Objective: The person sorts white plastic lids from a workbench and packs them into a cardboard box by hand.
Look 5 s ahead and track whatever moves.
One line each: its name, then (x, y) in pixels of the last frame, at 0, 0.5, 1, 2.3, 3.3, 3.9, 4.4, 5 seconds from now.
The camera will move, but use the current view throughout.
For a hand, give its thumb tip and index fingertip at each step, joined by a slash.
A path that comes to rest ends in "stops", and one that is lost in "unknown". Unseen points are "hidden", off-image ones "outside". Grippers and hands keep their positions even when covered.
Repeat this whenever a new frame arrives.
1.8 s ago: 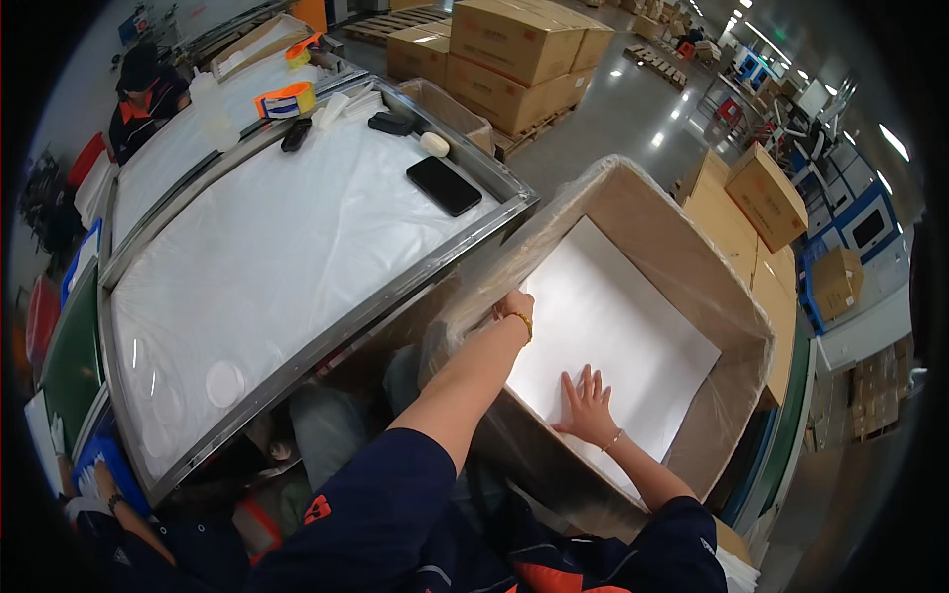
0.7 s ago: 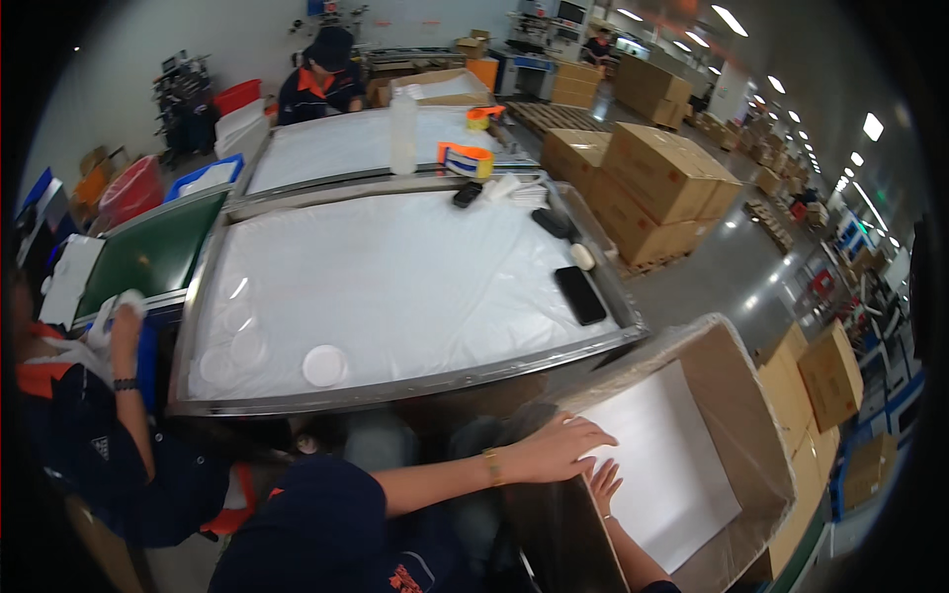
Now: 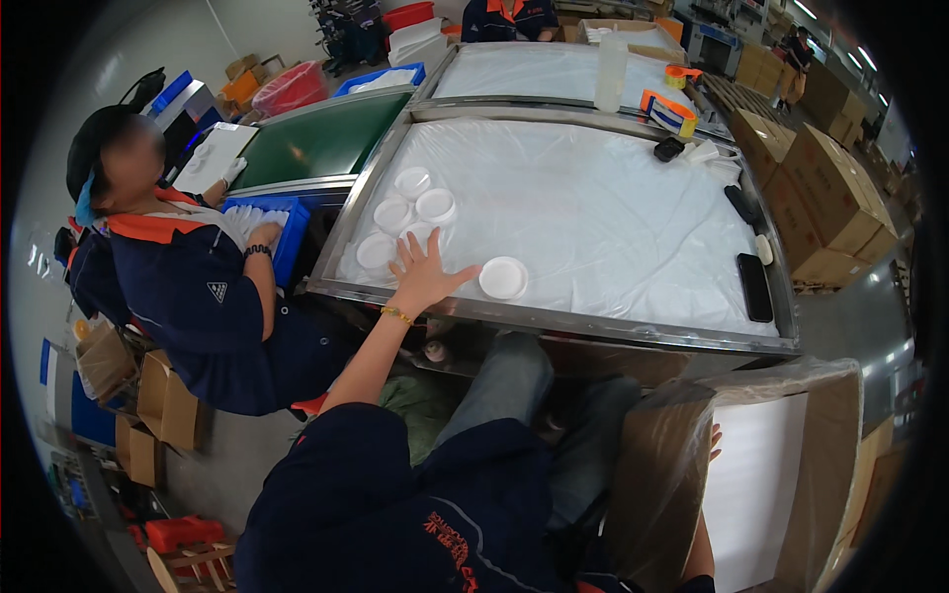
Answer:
bunch of white plastic lids: (420, 225) (430, 229) (426, 227) (559, 220) (600, 247) (616, 261) (692, 273) (764, 428)
left hand: (479, 273)/(434, 234) (439, 242)/(432, 203) (432, 247)/(420, 224) (559, 232)/(561, 214) (588, 250)/(597, 230) (601, 256)/(618, 252) (677, 258)/(686, 252) (730, 385)/(747, 392)

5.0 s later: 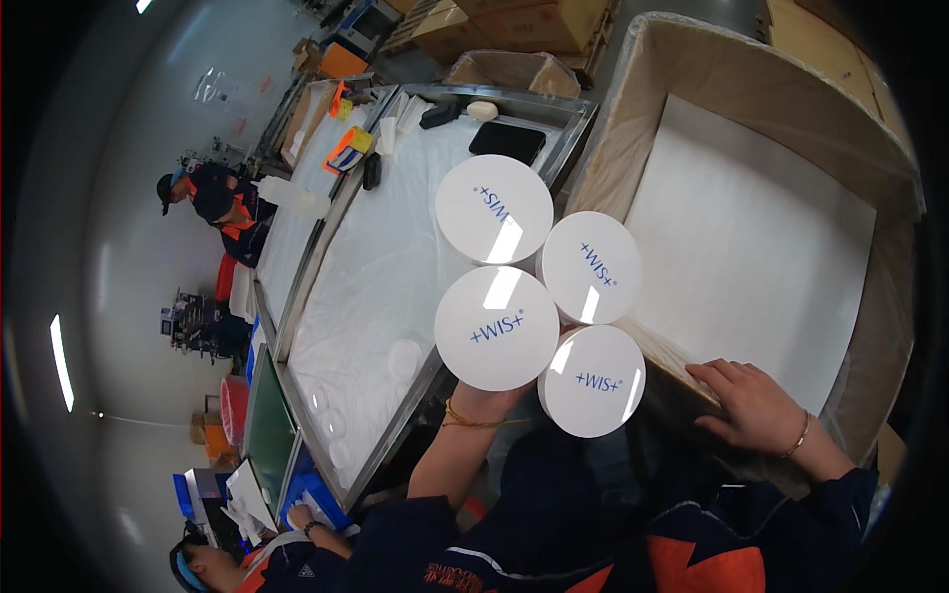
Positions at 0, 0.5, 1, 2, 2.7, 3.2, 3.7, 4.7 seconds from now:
bunch of white plastic lids: (541, 294) (541, 295) hidden hidden hidden (626, 312) (609, 313) (723, 303)
right hand: (703, 423)/(696, 372) (704, 422)/(696, 370) (703, 420)/(695, 368) (703, 419)/(696, 367) (703, 421)/(697, 369) (735, 333)/(690, 300) (679, 342)/(640, 318) (719, 329)/(713, 312)

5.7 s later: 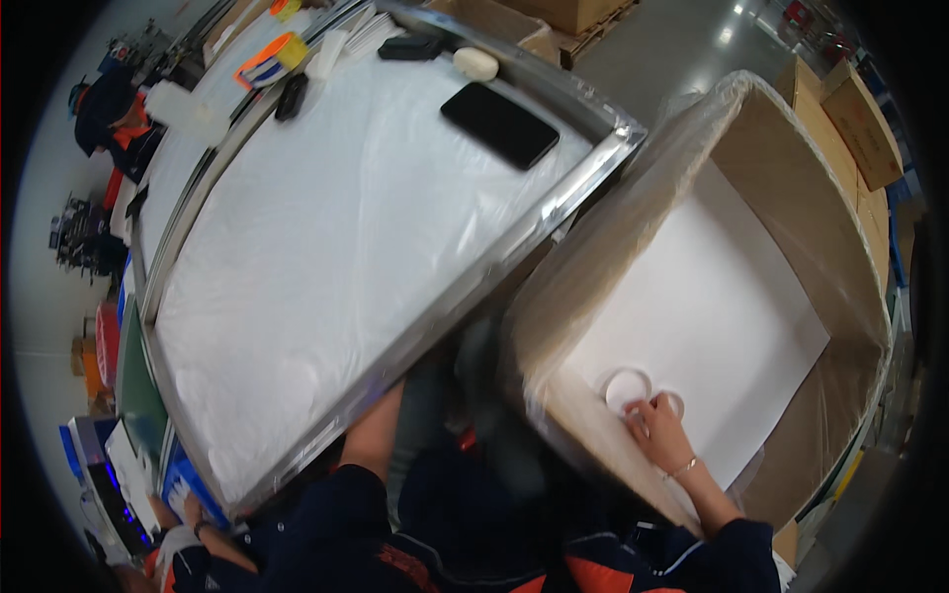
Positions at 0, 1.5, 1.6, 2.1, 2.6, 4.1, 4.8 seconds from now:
bunch of white plastic lids: (641, 397) hidden hidden hidden hidden hidden (608, 362)
bunch of white plastic lids: hidden (253, 388) (253, 388) (253, 405) (238, 382) (682, 432) (673, 369)
left hand: (421, 332)/(430, 326) (293, 375)/(264, 350) (292, 374)/(258, 352) (270, 424)/(244, 405) (233, 390)/(217, 378) (621, 481)/(677, 435) (693, 372)/(698, 370)
right hand: (632, 424)/(631, 411) (604, 357)/(594, 349) (588, 346)/(576, 337) (658, 395)/(649, 368) (678, 418)/(678, 390) (669, 467)/(672, 446) (659, 467)/(670, 458)

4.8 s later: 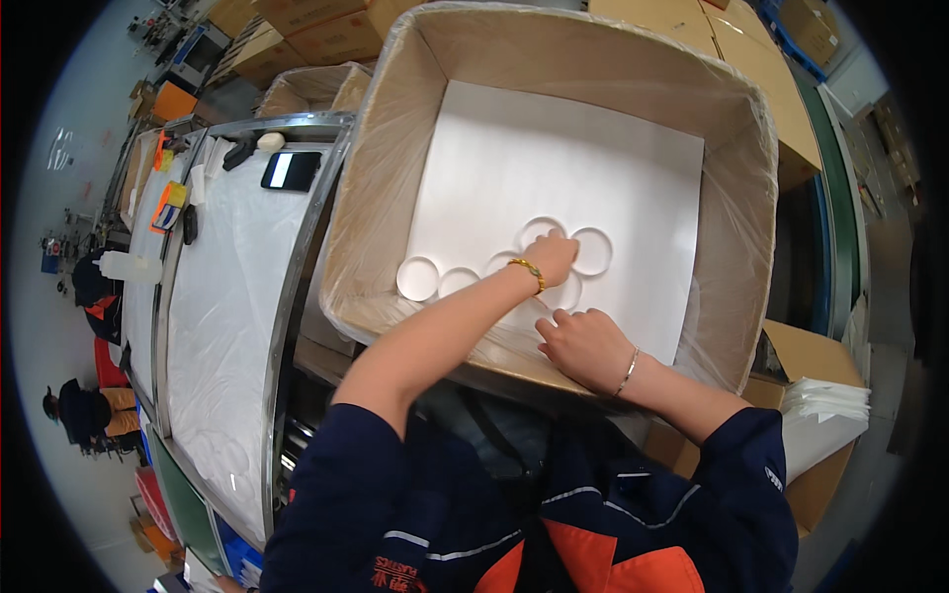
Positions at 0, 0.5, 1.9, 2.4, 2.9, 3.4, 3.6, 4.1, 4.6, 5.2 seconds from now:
bunch of white plastic lids: (552, 264) (601, 298) hidden hidden hidden (562, 324) stops
bunch of white plastic lids: (213, 457) (213, 457) (230, 465) (225, 457) (208, 411) (281, 380) (300, 365) (342, 295) (497, 222) (524, 253)
left hand: (564, 255)/(573, 251) (612, 307)/(611, 308) (251, 460)/(238, 464) (238, 461)/(229, 451) (212, 417)/(201, 402) (256, 425)/(268, 386) (266, 419)/(277, 375) (296, 311)/(314, 265) (494, 218)/(509, 208) (583, 277)/(577, 271)
right hand: (546, 348)/(556, 336) (551, 348)/(567, 340) (589, 311)/(606, 293) (589, 306)/(605, 297) (588, 291)/(601, 294) (555, 333)/(559, 317) (523, 357)/(519, 335) (519, 378)/(503, 334) stops

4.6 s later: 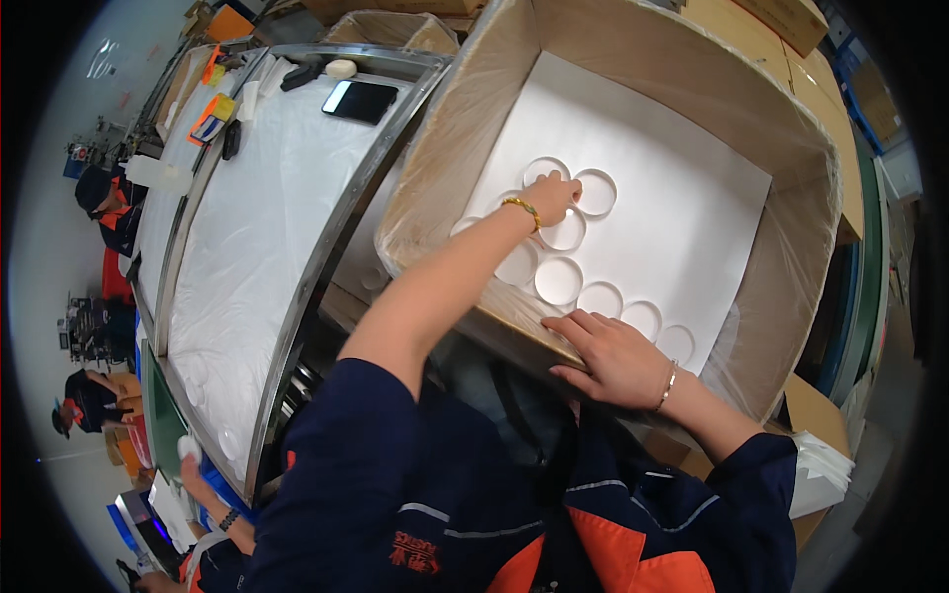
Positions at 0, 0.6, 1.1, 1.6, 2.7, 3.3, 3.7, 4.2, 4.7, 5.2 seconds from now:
bunch of white plastic lids: (560, 202) (579, 240) (568, 236) stops
bunch of white plastic lids: hidden hidden (198, 412) (226, 426) (218, 387) (211, 380) (246, 366) (295, 290) (434, 221) (558, 155)
left hand: (560, 197)/(577, 191) (635, 277)/(629, 270) (258, 305)/(247, 283) (217, 421)/(218, 419) (226, 383)/(208, 397) (219, 383)/(201, 379) (240, 366)/(235, 347) (241, 328)/(259, 294) (366, 235)/(412, 203) (561, 163)/(585, 153)
right hand: (560, 368)/(555, 324) (562, 369)/(556, 322) (579, 363)/(560, 316) (555, 346)/(546, 288) (539, 342)/(530, 286) (543, 342)/(529, 287) (541, 342)/(528, 287) (563, 361)/(550, 312) (559, 361)/(552, 319) (544, 368)/(540, 327)

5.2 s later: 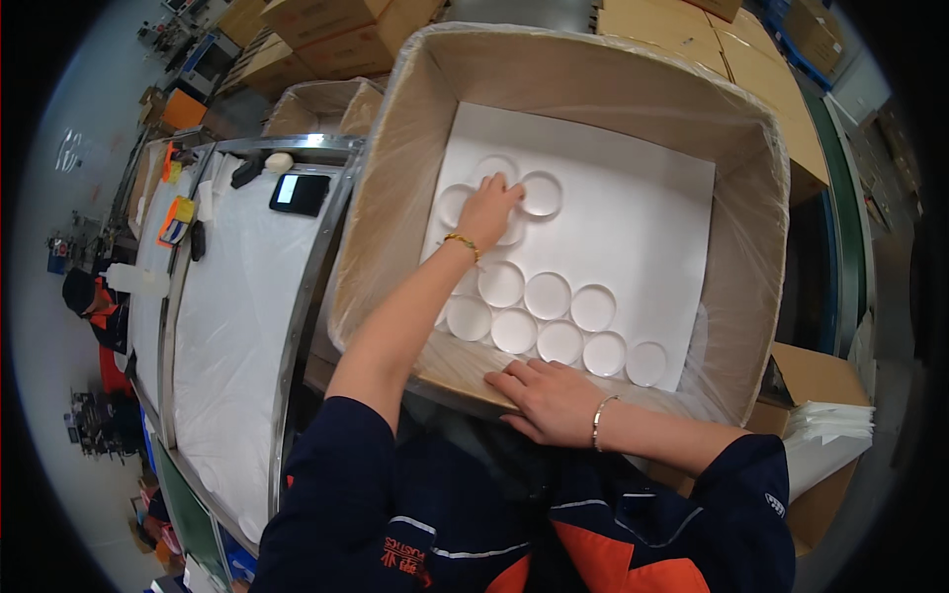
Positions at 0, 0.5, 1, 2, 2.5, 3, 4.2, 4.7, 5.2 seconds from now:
bunch of white plastic lids: (498, 199) (513, 211) (655, 325) (470, 207) stops
bunch of three white plastic lids: hidden hidden hidden (247, 513) (233, 491) (254, 494) (256, 445) (308, 319) (417, 289)
left hand: (498, 210)/(519, 194) (561, 215)/(560, 207) (646, 348)/(658, 335) (251, 506)/(250, 507) (232, 477)/(221, 478) (252, 492)/(240, 492) (261, 449)/(252, 442) (273, 357)/(286, 315) (356, 311)/(420, 264)
right hand: (509, 415)/(497, 379) (508, 414)/(498, 383) (500, 420)/(491, 396) (481, 379)/(459, 336) (461, 381)/(449, 340) (453, 379)/(445, 340) (516, 409)/(509, 366) (529, 411)/(512, 374) (525, 413)/(514, 378)

